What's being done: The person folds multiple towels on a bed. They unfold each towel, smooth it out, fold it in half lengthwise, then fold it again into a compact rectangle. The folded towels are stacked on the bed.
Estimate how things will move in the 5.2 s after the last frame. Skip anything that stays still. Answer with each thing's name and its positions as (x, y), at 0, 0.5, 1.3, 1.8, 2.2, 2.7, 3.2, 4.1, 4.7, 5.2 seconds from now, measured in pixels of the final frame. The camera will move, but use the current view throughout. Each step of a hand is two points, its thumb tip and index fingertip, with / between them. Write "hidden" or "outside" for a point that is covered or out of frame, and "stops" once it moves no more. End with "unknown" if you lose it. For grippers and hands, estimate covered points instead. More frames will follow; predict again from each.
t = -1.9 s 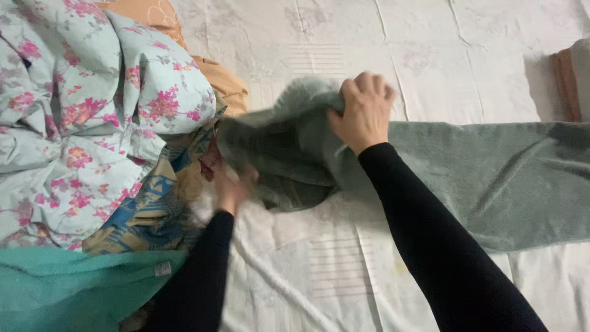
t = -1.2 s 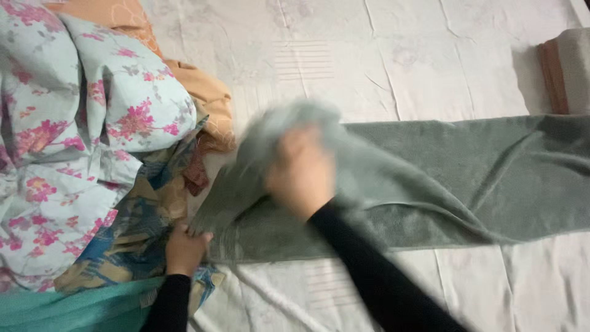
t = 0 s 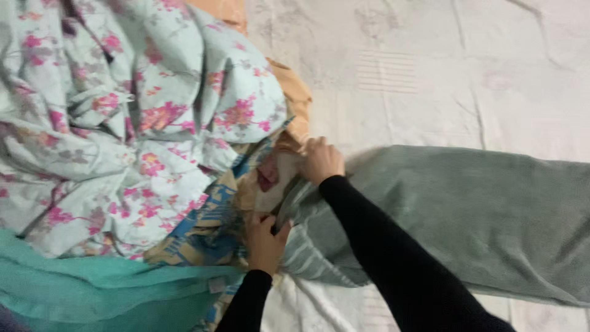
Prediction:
gray-green towel: (456, 217) (450, 212) (469, 210) (447, 204) (456, 204) (467, 204) (508, 219) (439, 216) (467, 217) (519, 238)
left hand: (291, 224)/(275, 224) (268, 227)/(261, 230) (353, 258)/(363, 242) (308, 230)/(309, 221) (419, 271)/(426, 257) (443, 264)/(434, 247) outside (502, 230)/(471, 199) (553, 210)/(558, 178) (481, 253)/(452, 228)
right hand: (304, 159)/(313, 151) (275, 144)/(274, 122) (497, 266)/(507, 272) (536, 276)/(530, 276) (542, 270)/(540, 278) outside outside outside outside outside

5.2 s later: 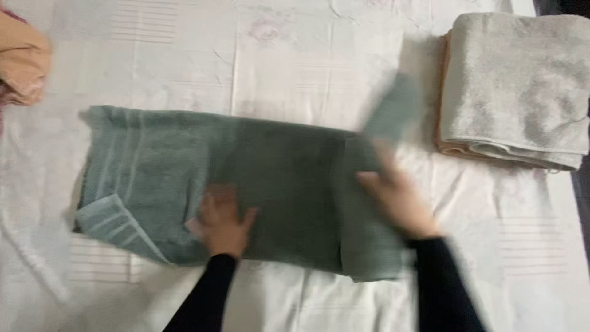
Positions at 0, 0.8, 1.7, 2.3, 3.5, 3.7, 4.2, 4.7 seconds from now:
gray-green towel: (254, 192) (220, 185) (216, 184) (142, 183) (529, 92) (579, 66) (545, 74) (574, 62)
left hand: (255, 213)/(228, 190) (141, 216)/(113, 225) (181, 200)/(158, 178) (138, 201)/(137, 198) (439, 103)/(444, 106) (503, 80)/(465, 69) (466, 124)/(453, 89) (361, 188)/(360, 182)
right hand: (362, 180)/(372, 147) (345, 255)/(344, 232) (312, 190)/(326, 155) (171, 196)/(191, 178) (588, 152)/(580, 116) outside (563, 124)/outside (371, 194)/(375, 178)

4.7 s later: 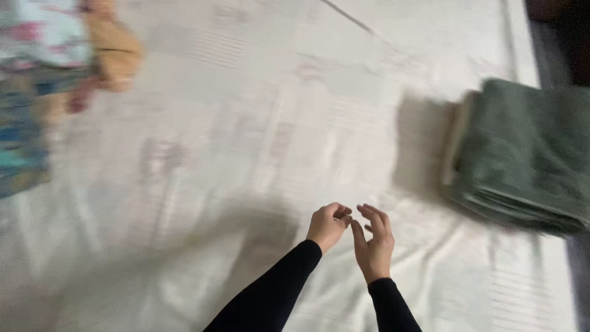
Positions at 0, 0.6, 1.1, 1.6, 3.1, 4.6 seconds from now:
blue-gray towel with yellow patterned bands: outside outside outside outside (206, 162) (292, 220)
left hand: (348, 217)/(349, 214) (96, 178)/(101, 178) outside outside (170, 159)/(184, 152) (398, 133)/(394, 126)
right hand: (354, 221)/(359, 208) (103, 212)/(101, 196) outside outside (331, 208)/(344, 205) (426, 243)/(424, 224)

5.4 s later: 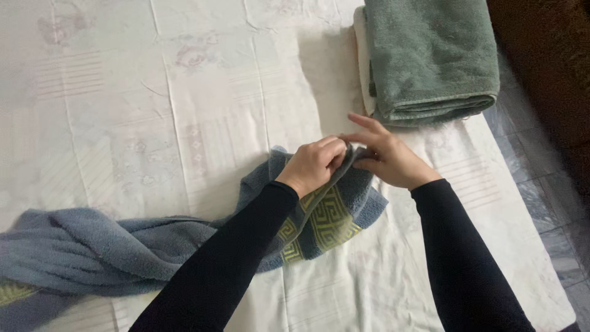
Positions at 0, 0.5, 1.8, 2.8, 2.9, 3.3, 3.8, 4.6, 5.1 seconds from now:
blue-gray towel with yellow patterned bands: (184, 244) (200, 241) (218, 113) (220, 200) (211, 192) (181, 204) (186, 200) (172, 186) (115, 202)
left hand: (336, 157)/(336, 157) (320, 221)/(298, 199) (156, 171)/(168, 166) (84, 242)/(27, 238) (60, 241)/outside (69, 260)/(72, 247) (37, 257)/outside (57, 254)/(39, 260) outside
right hand: (357, 163)/(345, 142) (433, 113)/(433, 103) (446, 136)/(442, 136) (247, 215)/(247, 202) (210, 213)/(210, 202) (100, 192)/(90, 175) (105, 212)/(58, 194) (21, 178)/outside outside

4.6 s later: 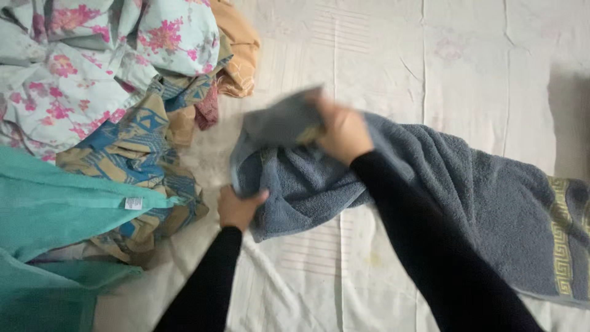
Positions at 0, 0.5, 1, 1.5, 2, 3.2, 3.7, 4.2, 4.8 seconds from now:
blue-gray towel with yellow patterned bands: (424, 180) (404, 180) (395, 178) (375, 205) (383, 195) (401, 216) (438, 223) (421, 210) (348, 191)
left hand: (265, 193)/(237, 190) (224, 166)/(211, 168) (208, 146)/(212, 143) (172, 184)/(178, 174) (301, 207)/(300, 186) (496, 230)/(483, 204) outside/(565, 210) (465, 208)/(466, 207) (366, 203)/(352, 182)
right hand: (319, 124)/(315, 92) (286, 149)/(280, 113) (241, 196)/(228, 172) (290, 233)/(289, 222) (394, 251)/(401, 238) outside outside (529, 222)/(521, 196) (465, 236)/(487, 214)

